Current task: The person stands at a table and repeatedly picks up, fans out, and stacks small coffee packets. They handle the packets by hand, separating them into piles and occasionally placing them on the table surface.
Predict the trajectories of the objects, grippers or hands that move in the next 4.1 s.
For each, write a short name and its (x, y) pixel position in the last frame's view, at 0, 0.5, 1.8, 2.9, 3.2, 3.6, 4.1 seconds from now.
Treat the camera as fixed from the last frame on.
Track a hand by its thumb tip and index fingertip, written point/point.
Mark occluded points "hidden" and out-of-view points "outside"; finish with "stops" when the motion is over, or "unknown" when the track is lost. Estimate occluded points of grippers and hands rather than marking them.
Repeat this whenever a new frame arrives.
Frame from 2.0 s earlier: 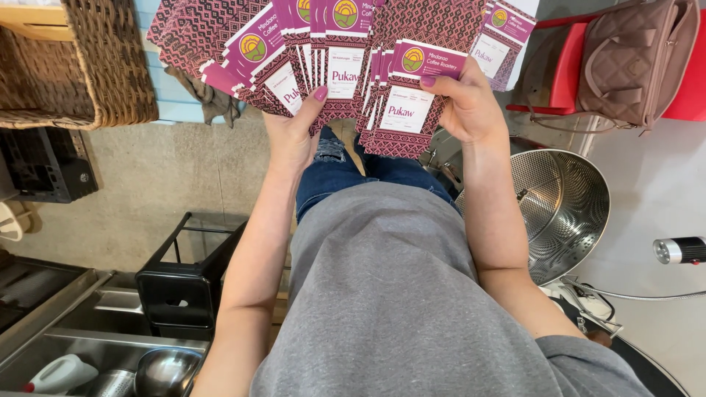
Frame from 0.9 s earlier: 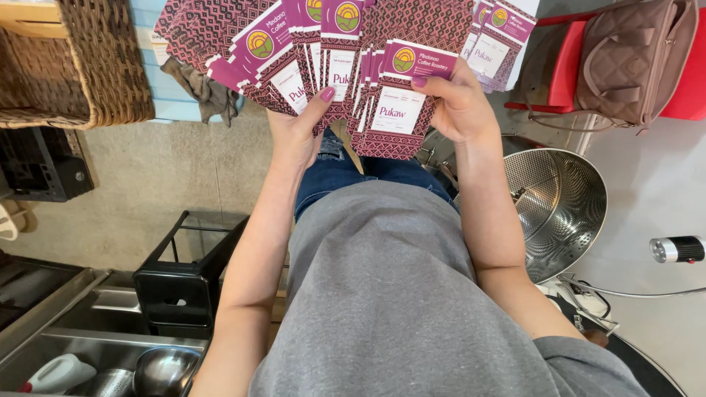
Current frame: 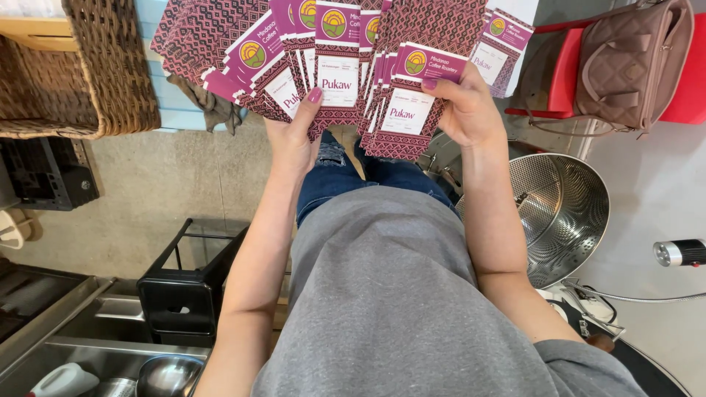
left hand: (319, 95)/(293, 63) (319, 96)/(295, 62) (319, 94)/(300, 64) (332, 93)/(304, 57) (329, 90)/(305, 55) (323, 86)/(298, 52) (334, 93)/(309, 56)

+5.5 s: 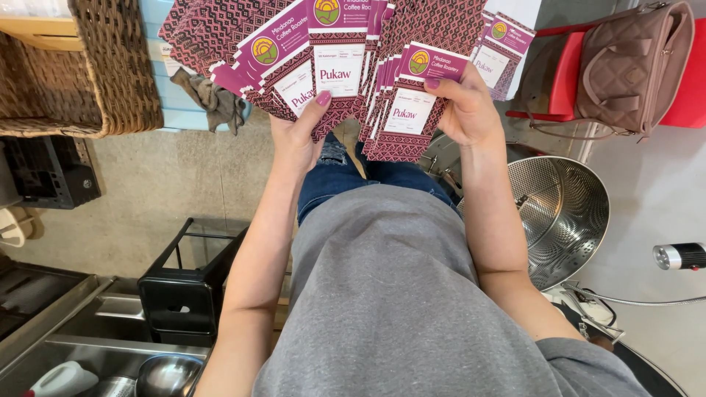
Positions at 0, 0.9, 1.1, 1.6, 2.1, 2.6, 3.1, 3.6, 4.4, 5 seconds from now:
fanned bunch of purple coffee packets: (280, 53) (286, 42) (286, 40) (284, 43) (282, 44) (291, 47) (303, 56) (323, 127) (319, 84) (324, 69)
stack of purple coffee packets: (421, 71) (420, 62) (422, 61) (433, 61) (439, 65) (416, 72) (410, 78) (399, 145) (499, 106) (473, 76)
left hand: (328, 98)/(299, 58) (344, 93)/(322, 56) (346, 88)/(320, 50) (330, 84)/(304, 46) (330, 87)/(304, 48) (349, 96)/(326, 57) (352, 107)/(334, 74) (363, 166)/(353, 138) (360, 120)/(343, 100) (358, 108)/(353, 82)
right hand: (423, 85)/(418, 62) (422, 78)/(414, 57) (423, 77)/(417, 58) (436, 74)/(431, 51) (441, 81)/(438, 60) (418, 86)/(409, 68) (413, 94)/(404, 77) (398, 160)/(398, 134) (496, 125)/(498, 102) (472, 91)/(474, 77)

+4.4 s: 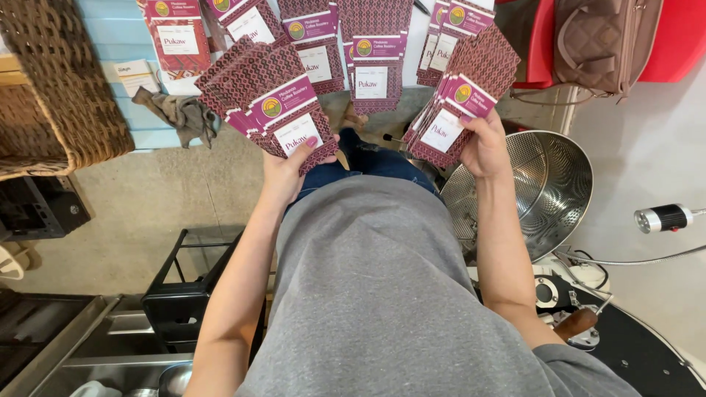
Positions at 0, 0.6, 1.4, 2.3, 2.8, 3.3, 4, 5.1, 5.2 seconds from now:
fanned bunch of purple coffee packets: (272, 105) (277, 85) (326, 43) (325, 64) (327, 63) (324, 63) (298, 63) (295, 56) (293, 55)
stack of purple coffee packets: (463, 97) (433, 70) (380, 41) hidden hidden hidden hidden hidden hidden
left hand: (320, 136)/(300, 116) (318, 120)/(310, 94) (351, 78)/(345, 60) (321, 105)/(336, 72) (331, 101)/(329, 69) (317, 87)/(319, 57) (323, 87)/(314, 50) (324, 78)/(317, 48) (324, 77)/(319, 44)
right hand: (462, 118)/(463, 93) (434, 87)/(435, 71) (382, 63)/(400, 34) (354, 69)/(364, 64) (355, 72)/(364, 60) (364, 68)/(372, 53) (372, 67)/(386, 30) (374, 61)/(370, 29) (371, 60)/(367, 28)

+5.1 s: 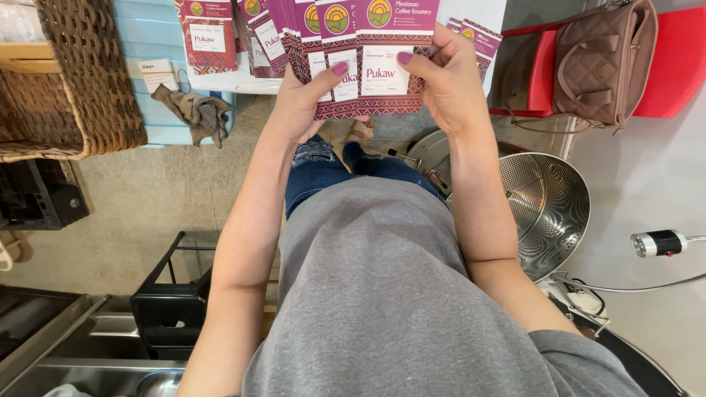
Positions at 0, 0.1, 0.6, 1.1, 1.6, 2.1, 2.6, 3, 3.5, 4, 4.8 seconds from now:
fanned bunch of purple coffee packets: (322, 49) (320, 48) (320, 49) (319, 51) (317, 50) (316, 49) (316, 47) (317, 45) (308, 43) (317, 45) (312, 47)
small stack of purple coffee packets: (395, 46) (390, 46) (395, 47) (394, 49) (402, 47) (397, 45) (400, 45) (403, 43) (411, 37) (402, 41) (411, 45)
left hand: (347, 70)/(342, 45) (348, 70)/(344, 41) (338, 71)/(329, 48) (345, 73)/(336, 44) (329, 72)/(320, 50) (340, 72)/(331, 41) (341, 71)/(331, 38) (336, 64)/(328, 37) (328, 57)/(301, 35) (337, 67)/(323, 40) (324, 69)/(314, 45)
right hand: (395, 57)/(395, 28) (392, 56)/(392, 27) (393, 58)/(395, 28) (393, 62)/(396, 26) (401, 59)/(402, 27) (397, 58)/(397, 27) (400, 57)/(401, 24) (403, 55)/(405, 22) (410, 49)/(415, 16) (400, 57)/(402, 22) (411, 59)/(415, 21)

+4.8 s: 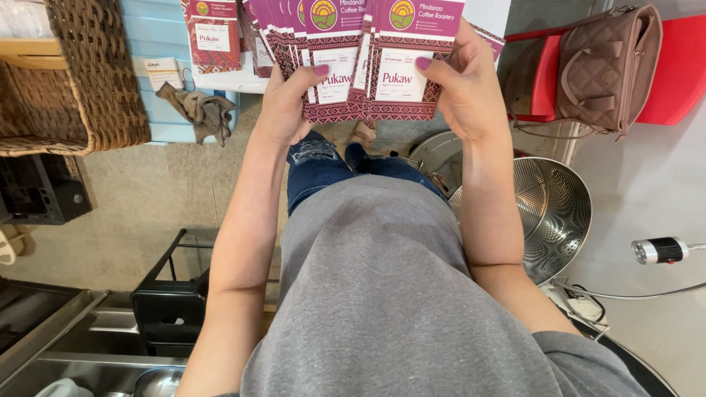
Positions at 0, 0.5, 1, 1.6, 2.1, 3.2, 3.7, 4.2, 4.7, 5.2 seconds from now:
fanned bunch of purple coffee packets: (316, 49) (315, 50) (309, 50) (309, 56) (310, 55) (310, 60) (311, 58) (311, 58) (298, 59) (297, 62)
small stack of purple coffee packets: (413, 49) (405, 51) (407, 51) (394, 57) (399, 56) (392, 60) (392, 57) (403, 55) (373, 63) (372, 67)
left hand: (327, 71)/(317, 47) (338, 76)/(323, 46) (320, 73)/(313, 54) (339, 82)/(330, 50) (324, 73)/(321, 55) (332, 82)/(325, 50) (328, 74)/(312, 47) (329, 83)/(324, 62) (330, 91)/(326, 63) (332, 97)/(331, 68)
right hand: (413, 63)/(417, 25) (406, 66)/(408, 30) (407, 63)/(409, 29) (398, 73)/(399, 38) (402, 70)/(402, 38) (392, 79)/(385, 45) (395, 78)/(388, 47) (385, 74)/(385, 67) (380, 83)/(380, 81) (381, 86)/(382, 87)

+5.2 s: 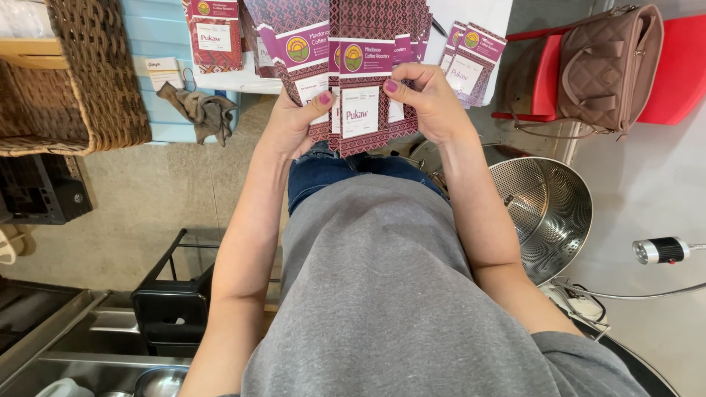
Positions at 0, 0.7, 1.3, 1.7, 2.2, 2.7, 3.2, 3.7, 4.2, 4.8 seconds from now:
fanned bunch of purple coffee packets: (300, 61) (304, 61) (303, 63) (309, 66) (323, 71) (298, 68) (301, 64) (289, 65) (296, 62) (302, 64)
small stack of purple coffee packets: (375, 66) (432, 52) (380, 65) (400, 68) (407, 67) (368, 70) (374, 66) (382, 63) (381, 66) (412, 58)
left hand: (334, 96)/(334, 68) (312, 83)/(296, 54) (342, 90)/(332, 60) (312, 95)/(313, 70) (329, 107)/(322, 79) (326, 99)/(322, 74) (330, 99)/(323, 66) (324, 87)/(311, 56) (331, 88)/(321, 61) (304, 91)/(300, 67)
right hand: (384, 86)/(384, 86) (440, 63)/(463, 49) (379, 80)/(389, 76) (404, 73)/(449, 14) (396, 74)/(383, 66) (377, 84)/(387, 89) (387, 86)/(390, 84) (397, 72)/(416, 53) (395, 77)/(397, 51) (427, 68)/(408, 52)

